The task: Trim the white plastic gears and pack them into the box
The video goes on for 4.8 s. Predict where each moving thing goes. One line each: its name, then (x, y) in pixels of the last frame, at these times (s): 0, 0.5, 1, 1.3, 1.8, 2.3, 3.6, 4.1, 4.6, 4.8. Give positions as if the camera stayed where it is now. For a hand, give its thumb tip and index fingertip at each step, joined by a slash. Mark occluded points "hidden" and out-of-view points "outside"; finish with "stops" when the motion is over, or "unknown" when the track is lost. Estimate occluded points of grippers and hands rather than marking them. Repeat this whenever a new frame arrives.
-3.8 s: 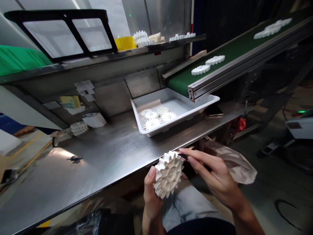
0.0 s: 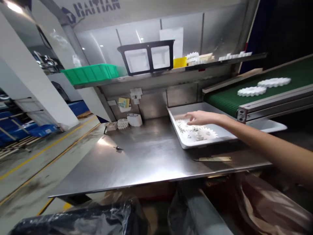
white plastic gear: (182, 123) (183, 120) (215, 195) (237, 184) (215, 193) (211, 193) (213, 199) (210, 198) (211, 200) (211, 202)
right hand: (189, 120)/(186, 118) (177, 118)/(179, 113) (219, 228)/(201, 168) outside outside outside unknown

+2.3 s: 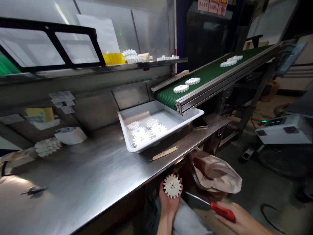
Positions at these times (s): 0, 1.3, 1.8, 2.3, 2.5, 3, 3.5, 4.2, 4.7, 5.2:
white plastic gear: (173, 186) (175, 191) (172, 192) (173, 193) stops
red air blow gun: (223, 211) hidden (217, 210) (214, 216) (215, 217) (217, 214) (213, 219) (212, 223) (210, 210) (214, 217)
left hand: (167, 179)/(171, 173) (168, 178)/(172, 178) (164, 180)/(169, 178) (167, 181)/(171, 180) stops

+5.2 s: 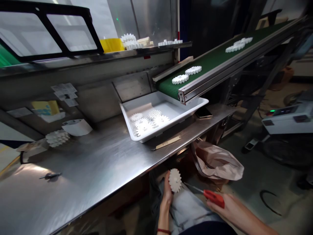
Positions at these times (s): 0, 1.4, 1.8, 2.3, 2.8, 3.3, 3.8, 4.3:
white plastic gear: (175, 180) (176, 181) (192, 183) (169, 172) (155, 178) (152, 181) (158, 187) (161, 186)
red air blow gun: (214, 198) (229, 123) (233, 125) stops
left hand: (169, 168)/(173, 167) (170, 168)/(174, 166) (174, 160)/(191, 160) (146, 163)/(159, 150) (132, 173)/(142, 155) (128, 174)/(140, 158) (138, 171)/(153, 162) (143, 167)/(159, 161)
right hand: (207, 201)/(213, 206) (229, 124)/(233, 121) (210, 164)/(195, 148) (184, 167)/(177, 141) (176, 152)/(169, 141) (164, 156)/(159, 146) (176, 181)/(173, 179) (179, 183)/(180, 182)

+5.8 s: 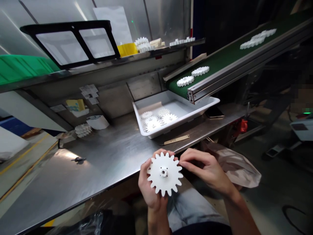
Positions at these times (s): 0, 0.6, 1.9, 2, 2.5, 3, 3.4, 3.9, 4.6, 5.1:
white plastic gear: (165, 173) (162, 176) (162, 174) (161, 174) (158, 173) (156, 172) (156, 173) (172, 148) (149, 159) (154, 165)
left hand: (150, 158)/(163, 153) (143, 162)/(157, 153) (141, 164)/(156, 153) (141, 163)/(155, 152) (137, 166)/(149, 153) (136, 166)/(143, 153) (134, 169)/(142, 153) (166, 158)/(152, 142) (141, 170)/(148, 148) (133, 171)/(147, 146)
right hand: (182, 164)/(182, 169) (180, 179)/(176, 177) (180, 173)/(179, 172) (181, 173)/(178, 173) (177, 180)/(174, 177) (175, 176)/(171, 174) (173, 170)/(168, 150) (178, 154)/(181, 136) (175, 149)/(172, 139) (172, 151)/(170, 141)

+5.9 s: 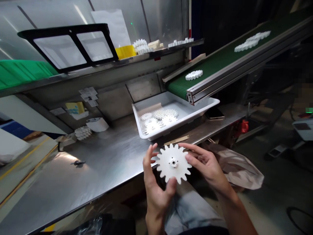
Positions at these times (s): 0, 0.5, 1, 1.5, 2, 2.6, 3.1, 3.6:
white plastic gear: (173, 163) (181, 185) (172, 190) (166, 189) (174, 192) (165, 179) (165, 175) (165, 175)
left hand: (172, 170)/(153, 147) (171, 175)/(173, 156) (151, 180)/(163, 164) (142, 200)/(150, 175) (145, 187)/(165, 164) (140, 187)/(148, 164) (140, 186)/(146, 163) (135, 189)/(148, 164)
right hand: (183, 156)/(178, 146) (186, 161)/(178, 149) (192, 157)/(181, 153) (183, 178)/(181, 160) (183, 171)/(184, 162) (183, 177)/(176, 155) (187, 169)/(178, 146) (185, 175)/(180, 143)

